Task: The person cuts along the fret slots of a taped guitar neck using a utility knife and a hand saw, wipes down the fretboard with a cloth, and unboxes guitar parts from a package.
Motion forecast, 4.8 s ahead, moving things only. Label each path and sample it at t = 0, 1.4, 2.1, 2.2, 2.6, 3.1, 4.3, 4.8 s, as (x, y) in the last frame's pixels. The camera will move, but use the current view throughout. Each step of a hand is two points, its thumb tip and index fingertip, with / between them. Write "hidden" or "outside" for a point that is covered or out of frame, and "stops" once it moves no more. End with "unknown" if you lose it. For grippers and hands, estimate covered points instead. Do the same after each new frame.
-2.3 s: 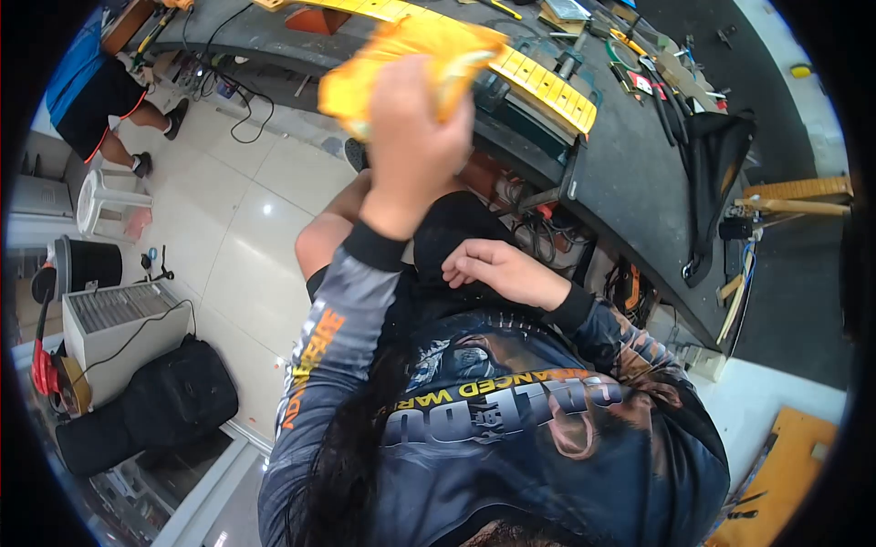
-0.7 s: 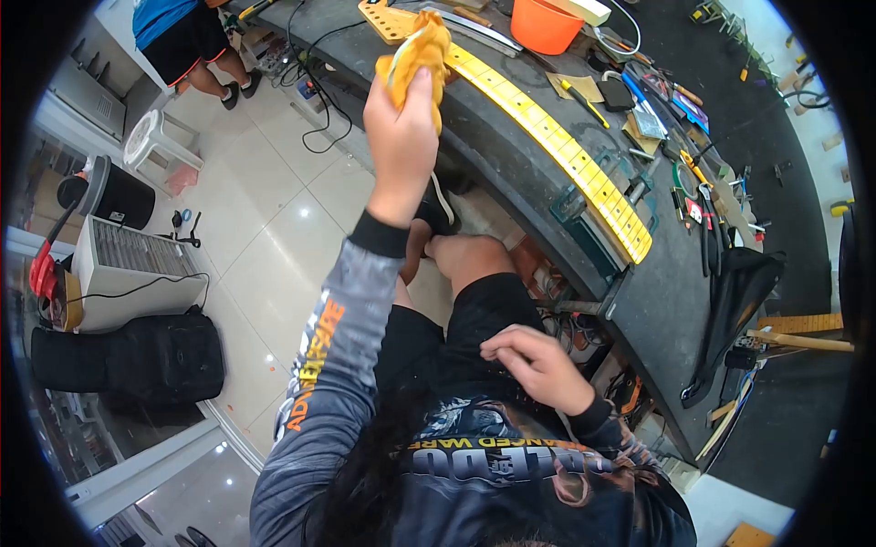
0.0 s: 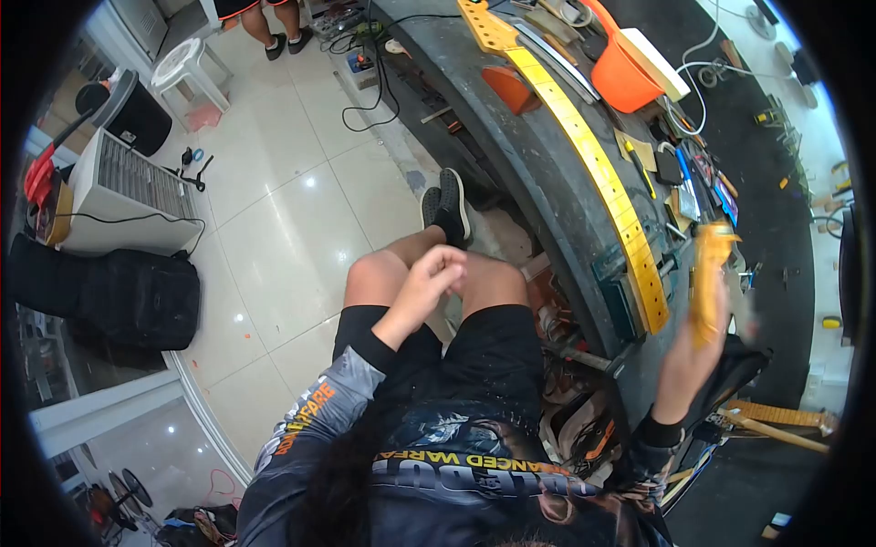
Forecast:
yellow cloth: (710, 278) (629, 244) (682, 366) (685, 365) (701, 381) (700, 397) (723, 233) (723, 233)
left hand: (460, 267)/(465, 261) (457, 297)/(461, 298) (602, 531)/(646, 546) outside outside (682, 525)/(690, 543) (465, 309)/(453, 316) (463, 313)/(459, 315)
right hand: (694, 308)/(724, 278) (618, 275)/(641, 228) (713, 374)/(716, 353) (721, 377)/(721, 358) (740, 386)/(736, 371) (735, 392)/(733, 381) (734, 372)/(738, 372) (742, 371)/(746, 376)

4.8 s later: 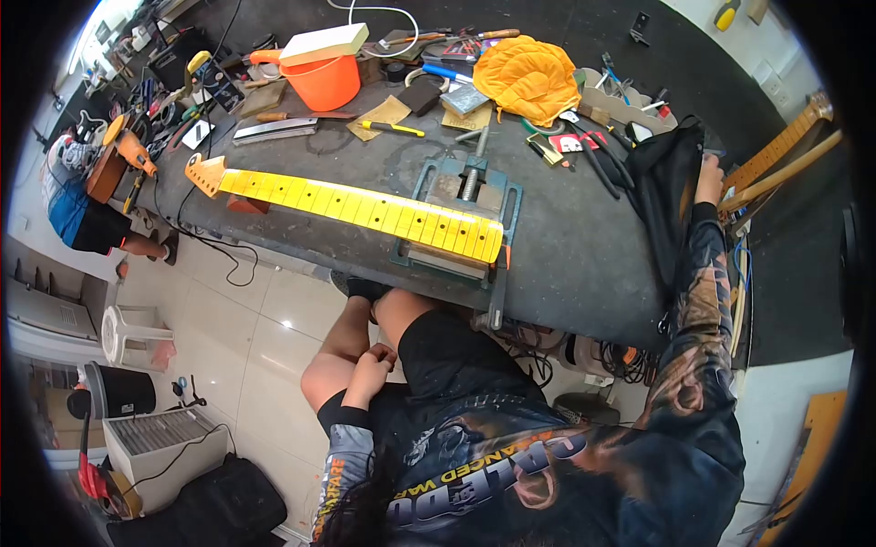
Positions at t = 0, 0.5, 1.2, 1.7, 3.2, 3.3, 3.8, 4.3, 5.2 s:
clear plastic parts bag with white label: (713, 156) (723, 115) (284, 376) (286, 378) (317, 446) (328, 446) (367, 454) (382, 391) (363, 339)
black and white folded packaging card: hidden (724, 100) (295, 365) (303, 349) (298, 409) (303, 409) (376, 414) (556, 261) (581, 204)
left hand: (393, 354)/(393, 357) (397, 350)/(398, 351) (257, 380)/(272, 339) (274, 382)/(277, 344) (313, 438)/(308, 414) (321, 437)/(317, 415) (351, 431)/(356, 424) (334, 373)/(343, 381) (352, 320)/(350, 326)
right hand: (696, 154)/(707, 154) (706, 112)/(754, 86) (342, 401)/(307, 402) (310, 379)/(277, 336) (309, 443)/(267, 409) (313, 439)/(282, 407) (361, 405)/(382, 399) (587, 220)/(595, 237) (396, 343)/(388, 331)

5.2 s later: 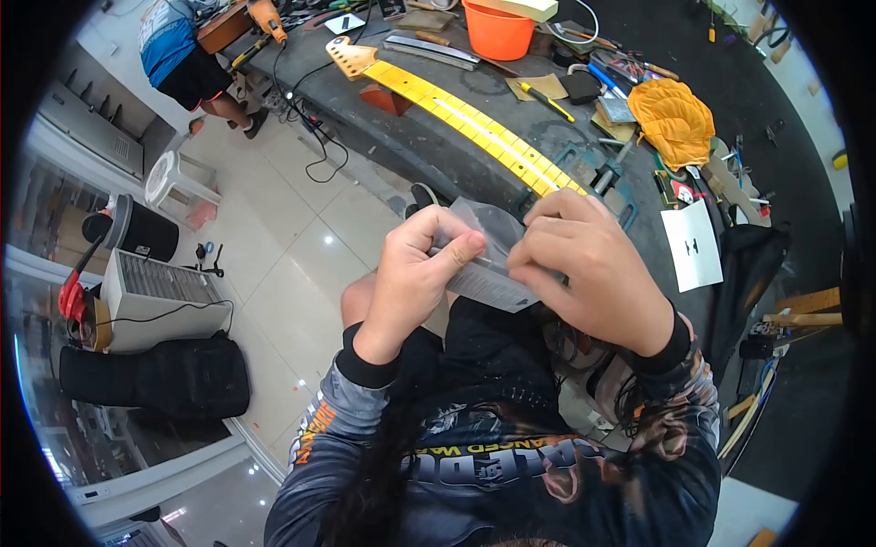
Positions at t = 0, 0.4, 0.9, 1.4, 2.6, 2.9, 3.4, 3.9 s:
clear plastic parts bag with white label: (486, 260) (511, 230) (518, 236) (536, 222) (597, 227) (643, 244) (691, 267) (692, 270)
left hand: (479, 239)/(468, 245) (474, 252)/(470, 223) (470, 237)/(464, 214) (465, 229)/(464, 222) (541, 209)/(539, 202) (598, 241)/(594, 222) (665, 288)/(679, 263) (656, 262)/(669, 249)
right hand: (523, 276)/(525, 261) (559, 210)/(555, 204) (558, 266)/(536, 239) (582, 244)/(559, 225) (656, 211)/(628, 204) (700, 230)/(680, 222) (719, 248)/(716, 240) (731, 246)/(729, 237)

